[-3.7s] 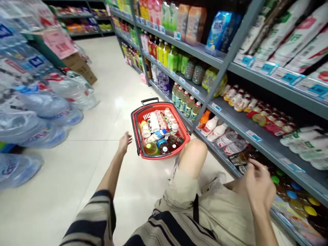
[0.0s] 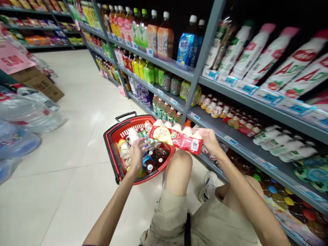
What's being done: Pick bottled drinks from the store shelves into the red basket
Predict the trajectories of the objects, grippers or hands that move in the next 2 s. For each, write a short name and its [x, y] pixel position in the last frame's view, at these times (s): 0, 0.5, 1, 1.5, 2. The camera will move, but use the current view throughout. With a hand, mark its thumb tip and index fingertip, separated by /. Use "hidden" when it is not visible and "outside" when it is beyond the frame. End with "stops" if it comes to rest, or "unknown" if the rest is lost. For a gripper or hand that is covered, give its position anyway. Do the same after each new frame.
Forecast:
red multipack of small yogurt drinks: [176, 138] [234, 139] [243, 145] [241, 141] [240, 140]
left hand: [137, 141]/[143, 140] [227, 127]/[222, 131] [233, 133]/[227, 133] [231, 130]/[228, 124] [229, 130]/[229, 123]
right hand: [197, 132]/[192, 138] [267, 143]/[252, 145] [268, 150]/[262, 149] [268, 149]/[266, 144] [267, 149]/[266, 144]

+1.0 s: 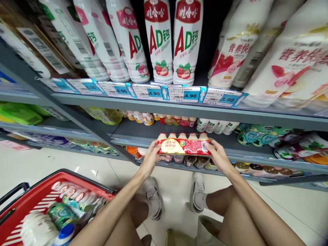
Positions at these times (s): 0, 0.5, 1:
red multipack of small yogurt drinks: [183, 146] [178, 145] [175, 146]
left hand: [162, 143]/[162, 141] [155, 144]/[155, 132] [152, 146]/[153, 132]
right hand: [204, 142]/[202, 139] [202, 144]/[202, 134] [199, 147]/[200, 135]

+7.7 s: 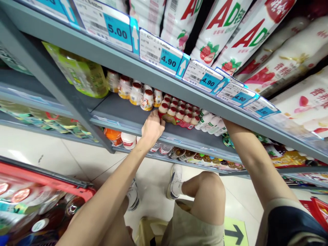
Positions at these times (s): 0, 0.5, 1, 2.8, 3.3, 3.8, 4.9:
yellow and white four-pack of small bottles: [20, 195] [20, 195] [20, 195] hidden outside [189, 197] [195, 152]

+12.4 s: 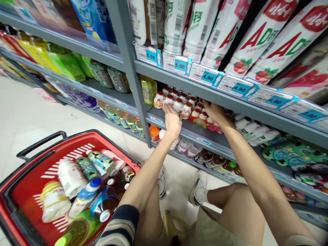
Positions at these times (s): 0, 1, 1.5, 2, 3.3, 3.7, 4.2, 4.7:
white milk drink bottle with white cap: [71, 177] [71, 177] hidden hidden [219, 157] [219, 161] [214, 160] [213, 161]
left hand: [180, 115]/[170, 104] [146, 148]/[148, 149] unknown
right hand: [202, 98]/[202, 99] [219, 144]/[217, 142] [192, 153]/[190, 153] [193, 153]/[191, 151] [217, 149]/[210, 147] stops

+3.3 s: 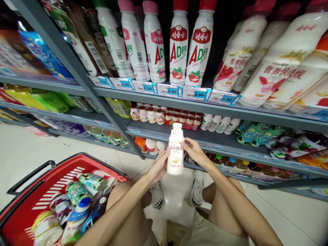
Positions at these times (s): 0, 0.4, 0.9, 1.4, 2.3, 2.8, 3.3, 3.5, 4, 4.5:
white milk drink bottle with white cap: [176, 150] [175, 153] [175, 154] [177, 155] [179, 152] [194, 155] [200, 153] [188, 151] [183, 152] [181, 154]
left hand: [172, 148]/[178, 149] [170, 149]/[177, 150] [171, 149]/[175, 147] [169, 150]/[172, 149] [172, 148]/[175, 143] [183, 152]/[185, 146] unknown
right hand: [180, 144]/[179, 145] [179, 144]/[178, 145] [178, 144]/[178, 145] [177, 145]/[179, 146] [177, 145]/[180, 143] [190, 147]/[192, 148] [192, 144]/[191, 145] [193, 141]/[189, 143] [187, 142]/[185, 145] [186, 142]/[184, 146]

